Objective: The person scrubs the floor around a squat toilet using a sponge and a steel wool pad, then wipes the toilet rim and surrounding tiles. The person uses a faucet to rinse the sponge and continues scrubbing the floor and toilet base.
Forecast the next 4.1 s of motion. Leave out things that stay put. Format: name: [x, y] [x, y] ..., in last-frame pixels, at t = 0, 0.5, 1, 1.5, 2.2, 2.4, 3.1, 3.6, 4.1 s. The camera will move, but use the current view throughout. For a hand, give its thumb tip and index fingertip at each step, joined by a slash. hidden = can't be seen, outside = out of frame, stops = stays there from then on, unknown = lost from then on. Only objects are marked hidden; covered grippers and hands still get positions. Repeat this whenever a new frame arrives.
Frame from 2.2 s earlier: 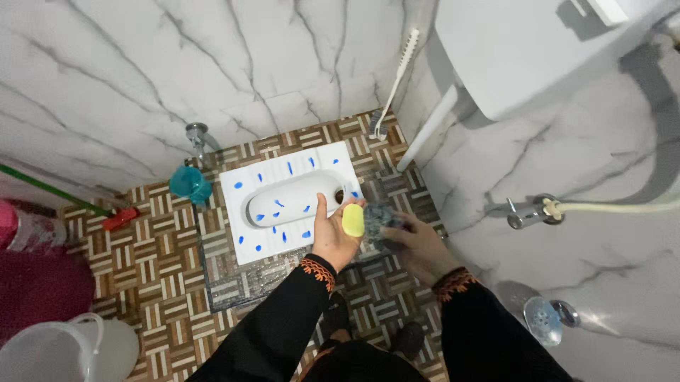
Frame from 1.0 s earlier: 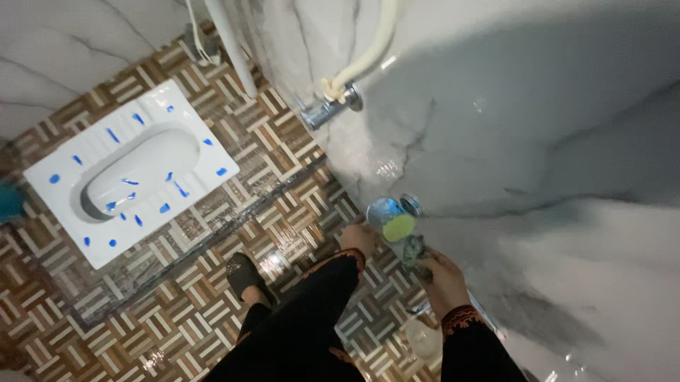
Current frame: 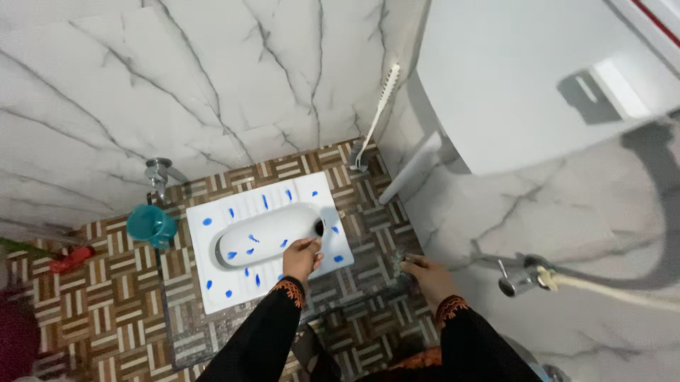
grey-green scouring pad: [402, 264] [382, 173] [385, 138] [378, 152] [243, 239] [233, 252] [229, 264] [228, 266] [235, 263]
white long-handled toilet brush: [376, 117] [376, 117] [381, 106] [347, 111] [103, 360] [99, 379] [140, 358] [134, 343] [129, 308]
left hand: [318, 240]/[316, 239] [344, 148]/[342, 150] [386, 113]/[377, 102] [348, 119]/[342, 116] [104, 340]/[103, 344] [94, 365]/[94, 373] [147, 343]/[133, 352] [159, 325]/[131, 339] [171, 313]/[163, 320]
right hand: [403, 263]/[408, 256] [384, 169]/[390, 171] [385, 133]/[388, 138] [380, 149]/[380, 151] [243, 235]/[247, 232] [232, 251]/[236, 248] [227, 262]/[231, 259] [226, 263]/[230, 260] [236, 259]/[238, 256]

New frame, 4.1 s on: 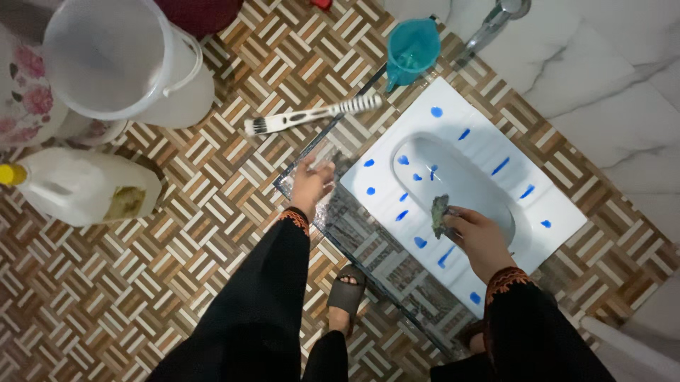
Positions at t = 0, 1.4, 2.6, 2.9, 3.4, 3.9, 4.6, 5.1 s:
grey-green scouring pad: [439, 215] [578, 263] [603, 210] [665, 258] [657, 253] [668, 246] [634, 221] [656, 251]
left hand: [334, 169]/[316, 159] [569, 208]/[563, 203] [556, 189]/[571, 173] [561, 187]/[576, 166] [571, 186]/[582, 167] [579, 188]/[589, 170] [584, 187]/[592, 171] [581, 188]/[585, 173]
right hand: [450, 219]/[446, 211] [578, 265]/[574, 261] [586, 228]/[581, 234] [629, 248]/[623, 246] [637, 251]/[630, 252] [649, 235]/[640, 241] [638, 226]/[636, 223] [634, 247]/[631, 246]

